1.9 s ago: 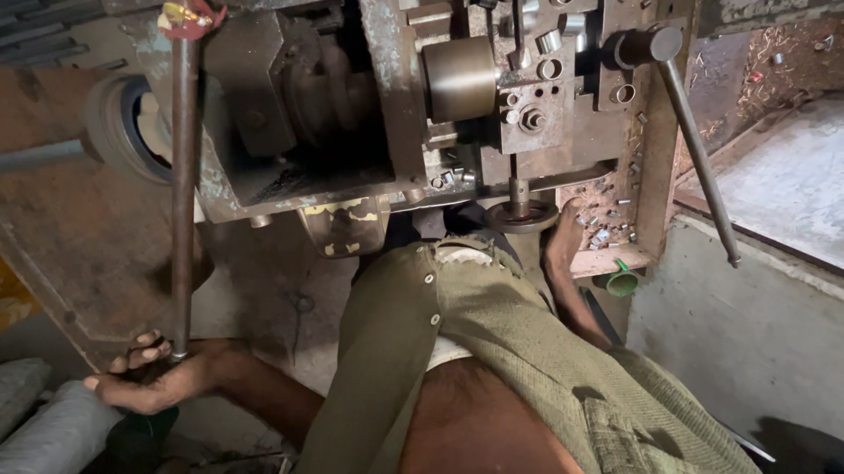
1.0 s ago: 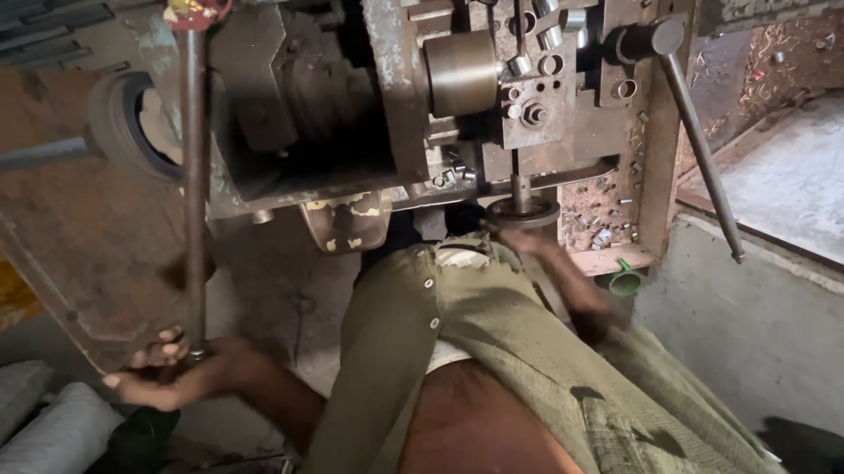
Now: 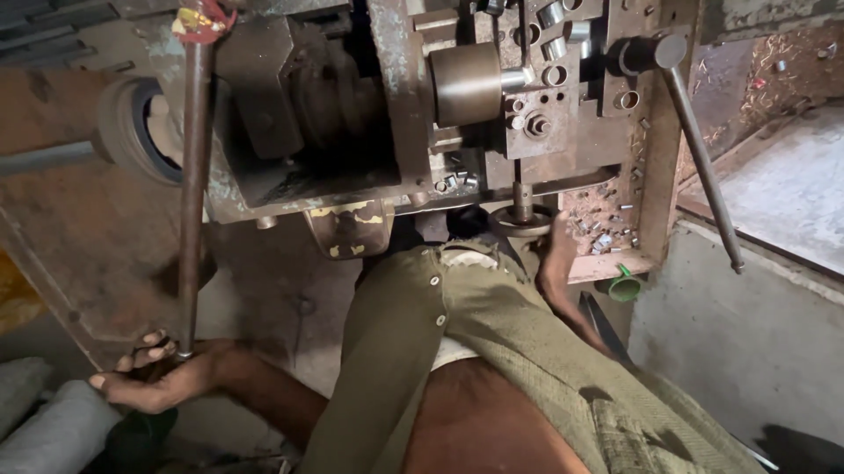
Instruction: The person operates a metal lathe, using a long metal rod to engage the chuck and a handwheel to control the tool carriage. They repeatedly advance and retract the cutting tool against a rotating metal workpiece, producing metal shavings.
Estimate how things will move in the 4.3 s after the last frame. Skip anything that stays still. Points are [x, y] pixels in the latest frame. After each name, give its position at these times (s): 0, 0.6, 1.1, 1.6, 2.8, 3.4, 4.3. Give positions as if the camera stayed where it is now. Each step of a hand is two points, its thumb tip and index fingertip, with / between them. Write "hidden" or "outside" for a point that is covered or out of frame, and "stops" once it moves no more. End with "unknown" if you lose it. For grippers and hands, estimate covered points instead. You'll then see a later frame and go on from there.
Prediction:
left hand: [101, 394]/[131, 357] [119, 406]/[145, 359] [109, 392]/[138, 358] [141, 385]/[149, 371] [102, 392]/[141, 359] [142, 371]/[117, 368] [119, 392]/[158, 363]
right hand: [559, 220]/[533, 228] [577, 205]/[558, 230] [492, 228]/[502, 236] [515, 228]/[506, 222] [580, 209]/[553, 227] [555, 216]/[532, 234] [511, 229]/[514, 234]

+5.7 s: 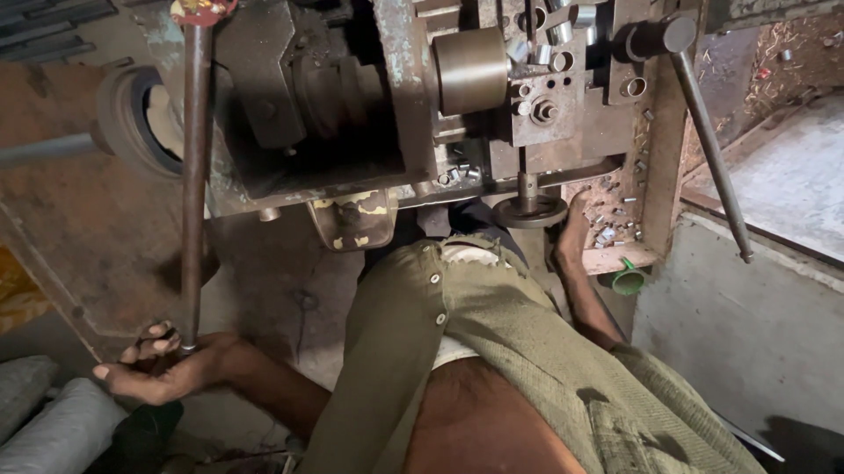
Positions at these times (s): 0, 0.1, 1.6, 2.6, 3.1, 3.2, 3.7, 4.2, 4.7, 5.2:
left hand: [116, 385]/[121, 355] [109, 388]/[136, 350] [105, 385]/[139, 348] [117, 382]/[118, 354] [139, 362]/[99, 379] [121, 377]/[115, 371] [105, 384]/[135, 352] [109, 386]/[116, 354] [118, 394]/[130, 349] [136, 373]/[90, 376]
right hand: [585, 195]/[555, 214] [581, 197]/[553, 214] [508, 221]/[508, 218] [573, 201]/[544, 204] [534, 230]/[531, 238] [516, 236]/[514, 239] [500, 230]/[506, 237] [523, 224]/[515, 228] [584, 201]/[553, 211] [549, 214]/[533, 226]

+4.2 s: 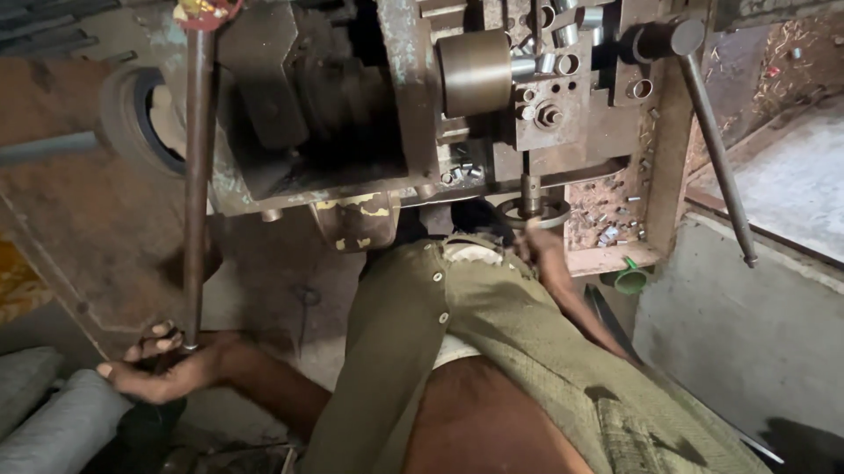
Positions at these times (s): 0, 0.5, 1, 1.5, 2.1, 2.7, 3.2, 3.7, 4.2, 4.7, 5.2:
long metal lever rod: [196, 187] [196, 188] [197, 187] [198, 185] [197, 181] [203, 189] [194, 188] [194, 183] [214, 187] [193, 188] [191, 195]
left hand: [115, 382]/[123, 351] [124, 390]/[137, 346] [142, 370]/[97, 372] [132, 377]/[99, 362] [111, 381]/[143, 347] [126, 390]/[103, 357] [130, 387]/[104, 360] [125, 376]/[135, 343] [137, 387]/[180, 358] [122, 392]/[94, 362] [117, 398]/[114, 362]
right hand: [528, 224]/[520, 227] [589, 202]/[558, 211] [554, 214]/[537, 226] [527, 233]/[516, 239] [525, 230]/[519, 232] [582, 208]/[553, 206] [583, 196]/[557, 208] [521, 216]/[524, 213] [517, 222]/[509, 214] [538, 219]/[537, 216] [577, 209]/[545, 210]

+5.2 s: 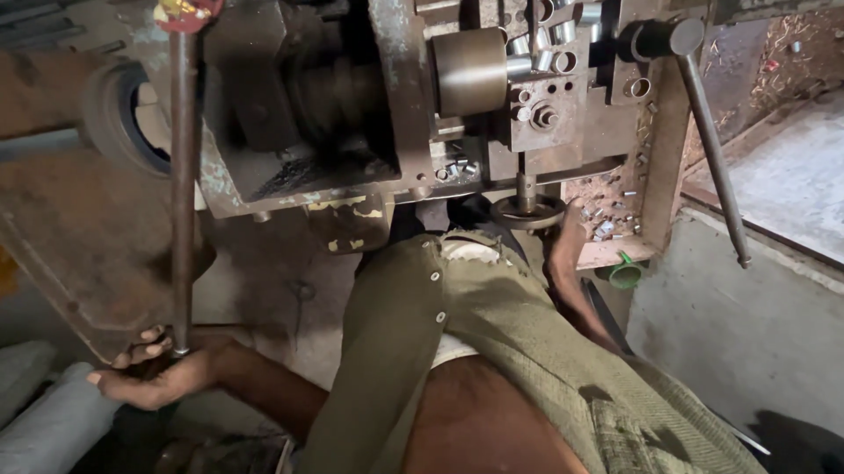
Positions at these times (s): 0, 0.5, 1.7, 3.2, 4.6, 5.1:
long metal lever rod: [183, 190] [185, 187] [208, 182] [205, 188] [180, 188] [179, 189]
left hand: [110, 397]/[107, 360] [105, 393]/[119, 347] [169, 362]/[126, 372] [143, 384]/[165, 348] [95, 387]/[116, 356] [91, 382]/[123, 358]
right hand: [576, 205]/[545, 206] [587, 198]/[564, 225] [521, 217]/[512, 209] [540, 219]/[558, 202] [525, 220]/[525, 220] [579, 204]/[546, 210]

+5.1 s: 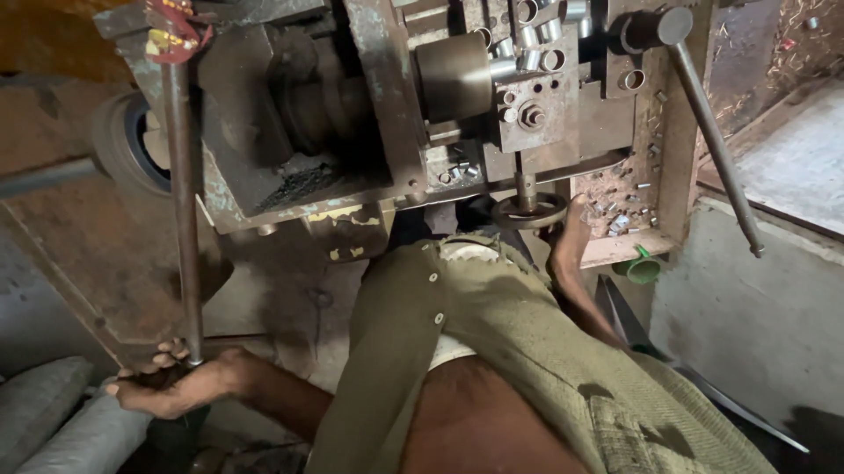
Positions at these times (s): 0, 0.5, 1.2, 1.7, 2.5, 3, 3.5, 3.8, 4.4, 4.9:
left hand: [113, 398]/[142, 374] [118, 402]/[129, 364] [124, 405]/[127, 363] [151, 390]/[111, 378] [145, 391]/[139, 383] [137, 402]/[140, 365] [160, 397]/[119, 382] [154, 404]/[166, 369] [142, 406]/[166, 370] [147, 412]/[176, 376]
right hand: [580, 200]/[548, 208] [589, 194]/[569, 222] [580, 193]/[553, 204] [540, 218]/[535, 222] [519, 234]/[511, 232] [535, 217]/[523, 229] [576, 201]/[543, 215] [580, 200]/[549, 215] [587, 196]/[554, 224] [589, 189]/[549, 211]

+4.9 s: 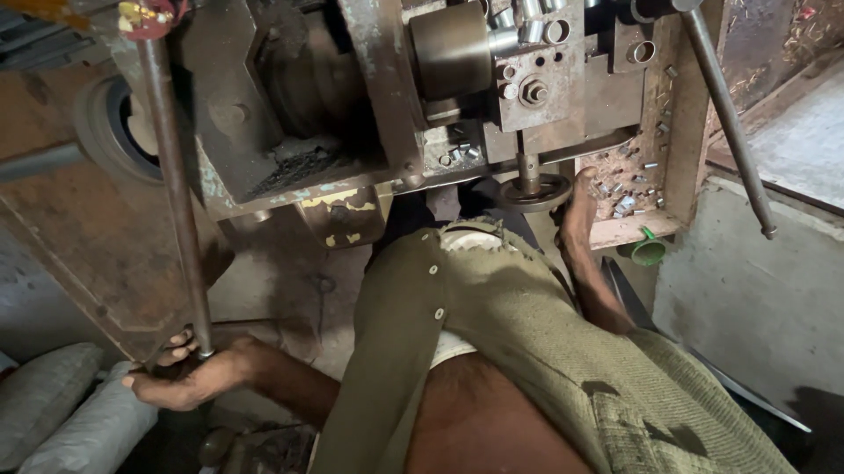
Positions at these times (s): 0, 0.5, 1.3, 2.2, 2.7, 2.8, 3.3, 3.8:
long metal lever rod: [181, 196] [175, 195] [208, 180] [180, 188] [196, 196] [207, 194] [195, 198] [167, 195]
round metal handwheel: [534, 192] [533, 192] [550, 197] [532, 190] [530, 187] [530, 186] [525, 191] [516, 191]
left hand: [144, 403]/[173, 366] [137, 401]/[164, 362] [145, 378]/[173, 346] [140, 387]/[124, 361] [169, 378]/[149, 372] [173, 383]/[180, 349] [180, 370]/[167, 355] [137, 377]/[144, 346]
right hand: [594, 171]/[552, 194] [592, 169]/[550, 187] [606, 174]/[553, 181] [503, 198]/[506, 201] [530, 203]/[518, 188] [539, 203]/[531, 186] [517, 185]/[498, 182] [508, 185]/[484, 190]

